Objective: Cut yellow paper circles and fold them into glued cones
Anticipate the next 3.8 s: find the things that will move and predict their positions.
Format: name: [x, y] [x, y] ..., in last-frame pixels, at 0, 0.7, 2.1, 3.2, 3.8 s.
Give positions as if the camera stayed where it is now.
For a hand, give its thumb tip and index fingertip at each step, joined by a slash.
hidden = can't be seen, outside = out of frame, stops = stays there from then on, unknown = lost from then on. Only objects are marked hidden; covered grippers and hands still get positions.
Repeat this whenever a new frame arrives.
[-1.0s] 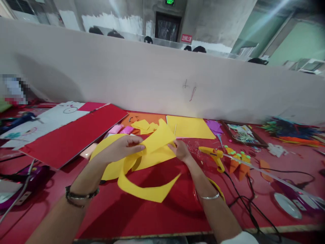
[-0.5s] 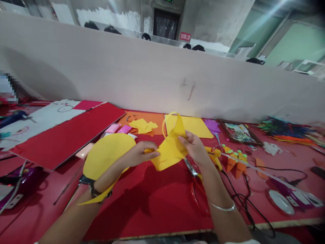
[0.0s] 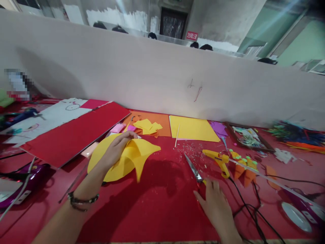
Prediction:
yellow paper offcut: [138, 151] [148, 138] hidden [132, 127] [127, 116]
red and yellow handled scissors: [199, 179] [199, 181] [174, 146] [164, 128] [167, 134]
left hand: [132, 138]/[137, 139] [138, 151]/[148, 132] unknown
right hand: [199, 189]/[205, 181] [204, 195]/[205, 190] [175, 150]/[168, 152] [171, 123]/[160, 138] [165, 138]/[162, 143]

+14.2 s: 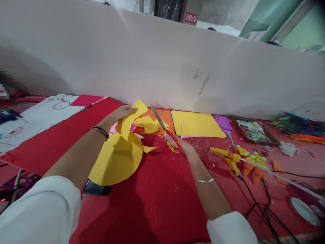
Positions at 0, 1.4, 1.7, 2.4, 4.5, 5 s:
yellow paper offcut: [131, 118] [132, 117] [134, 115] [137, 120] [139, 120] [140, 123]
left hand: [139, 111]/[139, 113] [139, 108]/[139, 110] [139, 107]/[141, 108] [143, 112]/[144, 114] [145, 115]/[145, 118] [147, 118]/[147, 119]

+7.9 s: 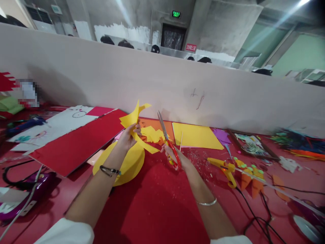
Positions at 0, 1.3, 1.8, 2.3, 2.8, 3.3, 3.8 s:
yellow paper offcut: [132, 119] [147, 119] [148, 120] [145, 119] [144, 121] [144, 122] [146, 123]
left hand: [138, 124]/[140, 123] [148, 126]/[146, 132] [149, 127]/[145, 132] [146, 126]/[143, 127] [145, 129]/[140, 133] [147, 130]/[141, 133] [146, 131]/[142, 133]
right hand: [164, 149]/[165, 150] [162, 143]/[160, 149] [164, 137]/[164, 148] [163, 142]/[160, 151] [163, 141]/[161, 150] [165, 139]/[162, 148] [166, 140]/[162, 150]

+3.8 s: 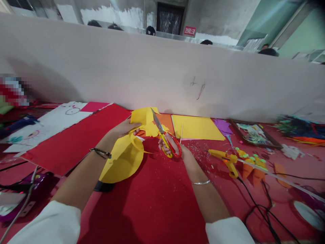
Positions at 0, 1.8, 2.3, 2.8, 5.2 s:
yellow paper offcut: [142, 117] [141, 111] [144, 114] [145, 114] [141, 107]
left hand: [142, 125]/[139, 128] [140, 117]/[143, 117] [145, 120]/[147, 119] [146, 120]/[148, 119] [143, 111]/[145, 112]
right hand: [164, 134]/[160, 144] [158, 147]/[161, 143] [161, 134]/[160, 142] [162, 132]/[160, 143] [160, 145]/[161, 143]

